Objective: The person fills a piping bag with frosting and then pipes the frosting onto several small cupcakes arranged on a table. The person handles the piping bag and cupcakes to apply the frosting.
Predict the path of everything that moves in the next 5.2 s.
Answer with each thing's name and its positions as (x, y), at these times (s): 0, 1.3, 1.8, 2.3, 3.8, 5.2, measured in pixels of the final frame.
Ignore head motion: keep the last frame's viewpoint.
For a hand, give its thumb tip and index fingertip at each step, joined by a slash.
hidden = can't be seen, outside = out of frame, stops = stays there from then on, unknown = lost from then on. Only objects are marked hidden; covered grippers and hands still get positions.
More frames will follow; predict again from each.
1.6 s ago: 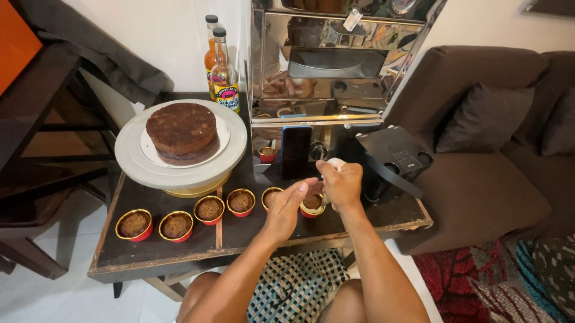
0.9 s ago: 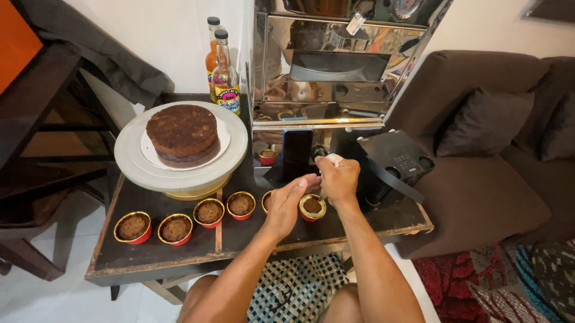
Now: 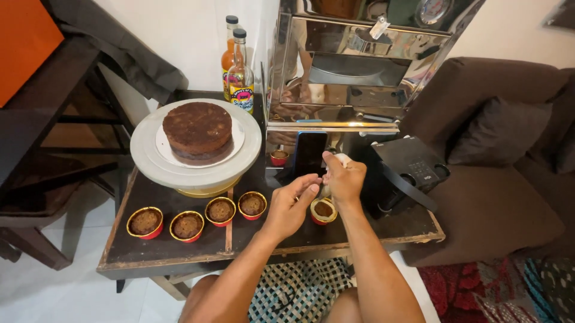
piping bag with cream frosting: (339, 164) (299, 169) (302, 163) (296, 163) (283, 173) (301, 165)
left hand: (315, 187)/(318, 176) (276, 179)/(282, 168) (284, 174)/(294, 165) (278, 170)/(289, 163) (264, 183)/(279, 178) (284, 176)/(295, 171)
right hand: (326, 154)/(327, 171) (298, 147)/(298, 175) (288, 152)/(297, 174) (282, 155)/(288, 170) (272, 174)/(274, 182) (290, 168)/(291, 173)

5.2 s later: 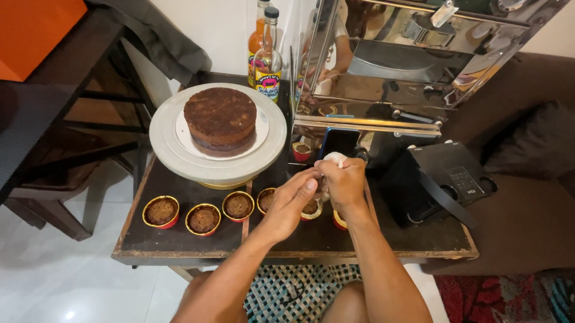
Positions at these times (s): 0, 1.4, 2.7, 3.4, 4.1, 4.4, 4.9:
piping bag with cream frosting: (331, 167) (370, 188) (325, 175) (320, 167) (304, 165) (301, 167) (302, 175)
chocolate cupcake in red cup: (268, 201) (276, 202) (294, 216) stops
left hand: (312, 180)/(324, 174) (288, 222)/(280, 177) (307, 186)/(316, 176) (303, 178)/(312, 169) (286, 177)/(297, 168) (281, 179)/(291, 172) (283, 187)/(294, 180)
right hand: (317, 168)/(318, 174) (385, 152)/(369, 170) (310, 157)/(313, 182) (305, 151)/(311, 174) (285, 151)/(295, 174) (284, 153)/(292, 175) (286, 161)/(294, 185)

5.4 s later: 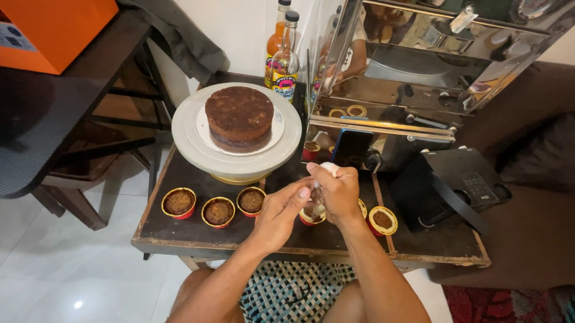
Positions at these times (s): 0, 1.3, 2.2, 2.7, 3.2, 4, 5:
piping bag with cream frosting: (324, 178) (370, 181) (340, 163) (336, 167) (332, 188) (318, 185) (313, 182)
chocolate cupcake in red cup: (252, 201) (249, 200) (298, 216) (298, 215) (298, 217) stops
left hand: (307, 189)/(317, 183) (293, 218)/(289, 178) (309, 235)/(300, 188) (317, 230)/(301, 183) (332, 209)/(328, 209) (314, 212)/(313, 198) (311, 197)/(313, 174)
right hand: (307, 166)/(314, 185) (383, 153)/(372, 177) (334, 140)/(339, 168) (331, 145)/(336, 175) (339, 173)/(319, 183) (323, 159)/(315, 194) (298, 169)/(304, 200)

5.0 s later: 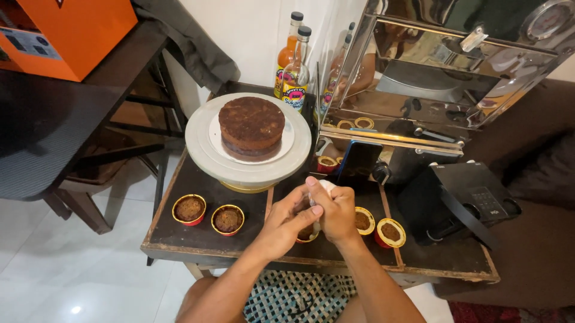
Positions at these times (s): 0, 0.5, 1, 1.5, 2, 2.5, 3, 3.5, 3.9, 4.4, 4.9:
piping bag with cream frosting: (323, 193) (324, 188) (320, 182) (310, 180) (304, 183) (304, 192) (312, 196) (330, 190) (353, 197) (341, 198) (348, 195)
chocolate cupcake in red cup: (306, 231) (306, 231) (306, 231) (306, 231) (306, 231) (306, 231) (306, 231) (303, 224) (299, 196) (295, 187) (295, 187)
left hand: (321, 208)/(323, 185) (326, 202)/(328, 177) (320, 195)/(320, 171) (310, 192)/(309, 169) (302, 194)/(302, 171) (306, 203)/(304, 182) (314, 209)/(314, 189) (318, 234)/(312, 189) (304, 222)/(295, 183) (234, 223)/(231, 200) (337, 231)/(326, 200)
right hand: (308, 179)/(313, 210) (310, 175)/(315, 204) (305, 169)/(312, 197) (296, 169)/(304, 195) (288, 170)/(293, 197) (287, 178)/(289, 205) (297, 185)/(304, 213) (318, 180)/(316, 194) (361, 169)/(361, 201) (361, 165)/(342, 188) (362, 174)/(344, 185)

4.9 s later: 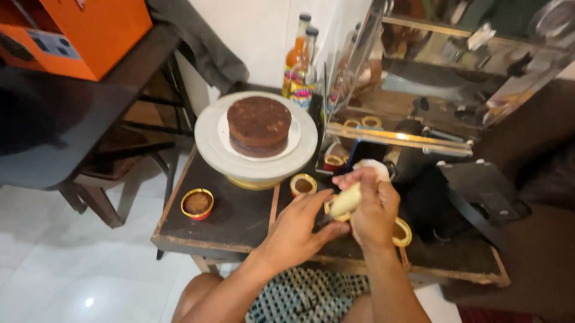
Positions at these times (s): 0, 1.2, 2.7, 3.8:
piping bag with cream frosting: (353, 193) (315, 186) (302, 176) (297, 185)
left hand: (342, 227)/(331, 197) (311, 194)/(314, 178) (297, 182)/(300, 167) (289, 194)/(293, 179)
right hand: (368, 172)/(350, 183) (311, 165)/(314, 201) (293, 163)/(295, 190) (287, 172)/(290, 200)

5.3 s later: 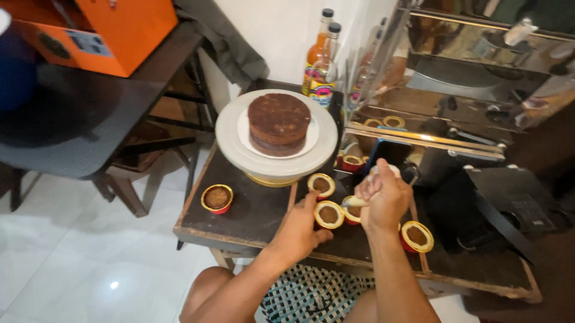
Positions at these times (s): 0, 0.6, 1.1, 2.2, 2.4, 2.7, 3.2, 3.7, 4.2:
piping bag with cream frosting: (370, 187) (340, 192) (349, 187) (341, 204) (330, 194) (329, 187) (323, 186) (306, 183) (300, 180)
chocolate cupcake in red cup: (217, 198) (271, 216) (293, 225) stops
chocolate cupcake in red cup: (328, 214) (317, 238) (317, 238) (317, 238) (317, 238) (317, 238) (317, 238) (317, 238) hidden
left hand: (328, 237)/(318, 191) (278, 231)/(263, 194) (348, 205)/(353, 219) (334, 226)/(324, 225) (326, 213)/(327, 209) (326, 210)/(321, 199) (311, 204)/(313, 176) (303, 189)/(308, 165) (299, 187)/(302, 163)
right hand: (382, 159)/(374, 191) (363, 164)/(332, 177) (358, 205)/(329, 171) (361, 169)/(341, 195) (351, 167)/(329, 184) (347, 160)/(332, 181) (319, 165)/(321, 196) (296, 166)/(303, 198) (292, 163)/(298, 193)

